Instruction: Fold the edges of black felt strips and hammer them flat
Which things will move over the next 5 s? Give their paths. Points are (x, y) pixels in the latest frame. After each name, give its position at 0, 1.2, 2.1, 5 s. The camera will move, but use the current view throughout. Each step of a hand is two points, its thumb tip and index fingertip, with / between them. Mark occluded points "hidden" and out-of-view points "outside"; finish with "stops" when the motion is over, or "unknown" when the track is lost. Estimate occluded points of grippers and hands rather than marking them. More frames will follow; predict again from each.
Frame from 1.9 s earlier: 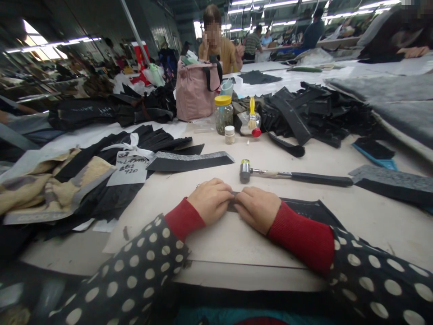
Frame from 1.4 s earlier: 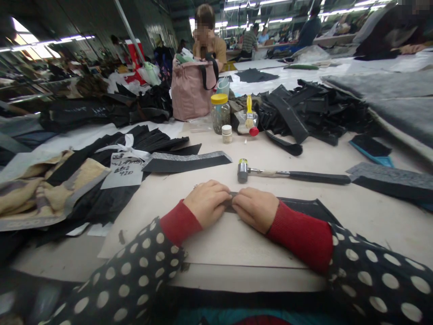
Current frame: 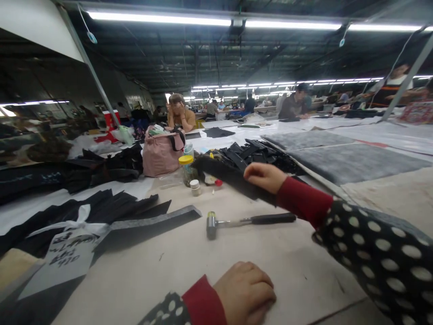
black felt strip with folded edges: (237, 180) (251, 172) (247, 176) hidden
left hand: (274, 314)/(280, 307) (271, 305)/(275, 303) (270, 298)/(274, 301) (248, 280)/(253, 282)
right hand: (249, 177)/(244, 177) (268, 173)/(261, 172) (250, 177)/(251, 173) (336, 196)/(328, 185)

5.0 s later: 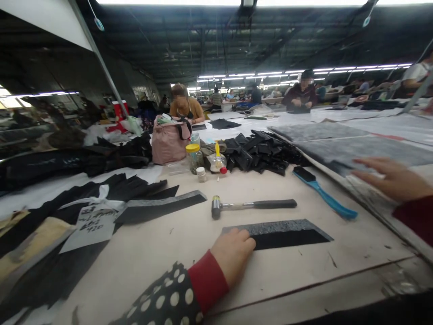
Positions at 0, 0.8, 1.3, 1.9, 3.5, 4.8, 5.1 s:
black-handled mallet hammer: (252, 205) (271, 190) (266, 184) (285, 187) stops
black felt strip with grey edge: (281, 235) (272, 236) (272, 236) (272, 236) (272, 236) (275, 224) (276, 225)
plain black strip: hidden hidden hidden hidden (244, 248) (276, 238) (278, 238)
black felt strip with grey edge: (162, 207) (163, 206) (163, 205) (174, 207) (182, 209) stops
black felt strip with grey edge: (352, 170) (369, 192) stops
left hand: (247, 251)/(252, 253) (191, 203)/(194, 205) (190, 201)/(196, 202) (203, 200)/(207, 202) (226, 257)/(228, 224) (229, 243)/(231, 228) (229, 243)/(231, 228)
right hand: (338, 183)/(332, 173) (276, 189)/(273, 191) (261, 188)/(255, 187) (211, 212)/(209, 207) (246, 242)/(241, 241) unknown

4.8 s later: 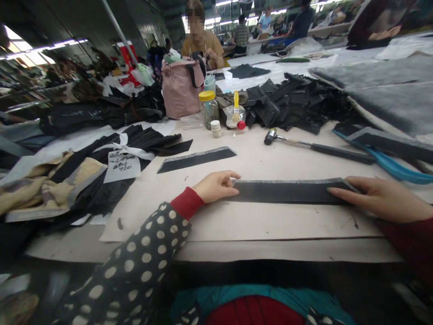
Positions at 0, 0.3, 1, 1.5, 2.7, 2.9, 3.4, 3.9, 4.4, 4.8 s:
black felt strip with grey edge: (291, 182) (292, 184) (274, 184) (277, 183) (246, 186) (240, 185) (243, 185) (249, 189) (248, 185) (243, 185)
plain black strip: (291, 194) (292, 195) (279, 194) (281, 193) (249, 191) (242, 190) (244, 190) (246, 192) (244, 190) (242, 190)
left hand: (238, 193)/(242, 181) (238, 193)/(242, 181) (239, 191)/(242, 179) (241, 191)/(243, 189) (288, 198)/(291, 201) (287, 196)/(289, 198) (300, 198)/(306, 194) (301, 201)/(302, 194) (299, 199)/(305, 193) (292, 186)/(303, 181)

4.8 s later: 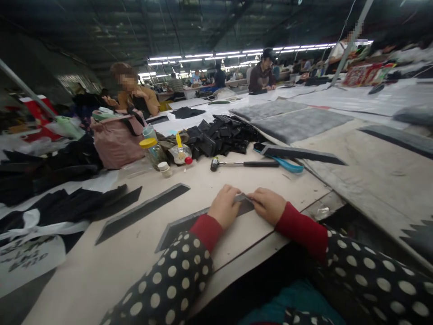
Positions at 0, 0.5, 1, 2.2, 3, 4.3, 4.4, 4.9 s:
black felt strip with grey edge: (203, 216) (205, 214) (204, 213) (205, 213) (205, 208) (221, 202) (222, 203) (218, 203)
plain black strip: (200, 222) (203, 220) (203, 220) (205, 220) (212, 211) (225, 210) (225, 209) (218, 212)
left hand: (237, 202)/(243, 195) (240, 201)/(248, 198) (240, 202)/(247, 199) (240, 205)/(241, 196) (231, 196)/(235, 193) (218, 202)/(226, 201) (219, 202)/(226, 202) (208, 205)/(216, 202)
right hand: (253, 201)/(245, 199) (252, 203)/(248, 202) (258, 203)/(250, 201) (252, 197)/(252, 201) (246, 192)/(241, 190) (236, 197)/(231, 197) (236, 198)/(229, 200) (226, 205)/(229, 204)

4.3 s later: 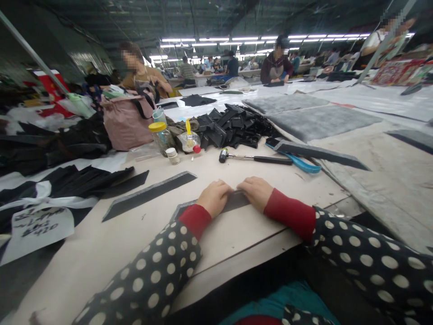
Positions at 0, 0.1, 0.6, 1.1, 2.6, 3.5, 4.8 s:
black felt strip with grey edge: (229, 195) (230, 195) (225, 195) (221, 199) (223, 197) (222, 198) (220, 201)
plain black strip: (231, 203) (232, 203) (225, 205) (220, 208) (221, 205) (221, 206) (217, 210)
left hand: (225, 195)/(234, 194) (227, 195)/(233, 195) (215, 196)/(223, 195) (212, 198)/(222, 199) (187, 205)/(198, 205) (180, 208)/(182, 202) (193, 218)/(202, 215)
right hand: (245, 192)/(239, 191) (244, 192)/(237, 193) (234, 198)/(237, 197) (226, 202)/(228, 203) (206, 206)/(204, 209) (202, 207)/(201, 205) (199, 200)/(204, 200)

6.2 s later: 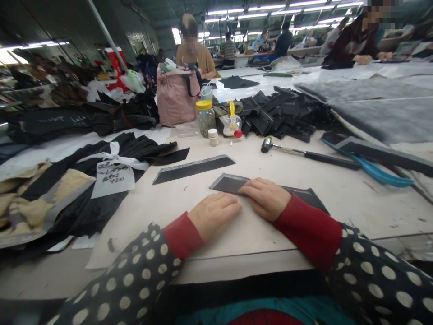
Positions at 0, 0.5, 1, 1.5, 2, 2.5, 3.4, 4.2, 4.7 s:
black felt strip with grey edge: (269, 189) (269, 189) (273, 197) (270, 193) (215, 191) (213, 192) hidden (222, 186) (257, 192)
plain black strip: (267, 196) (267, 196) (269, 204) (265, 200) (243, 190) (237, 190) (236, 192) (244, 188) (259, 183)
left hand: (233, 210)/(240, 209) (241, 214)/(248, 207) (240, 216)/(247, 202) (243, 224)/(248, 209) (244, 223)/(245, 206) (243, 224)/(245, 207) (229, 206)/(233, 199) (228, 205)/(232, 196) (221, 189)/(223, 172)
right hand: (251, 199)/(239, 194) (244, 188)/(242, 189) (242, 189)/(238, 192) (225, 187)/(227, 190) (233, 179)/(232, 178) (231, 187)/(230, 184) (233, 189)/(231, 191) unknown

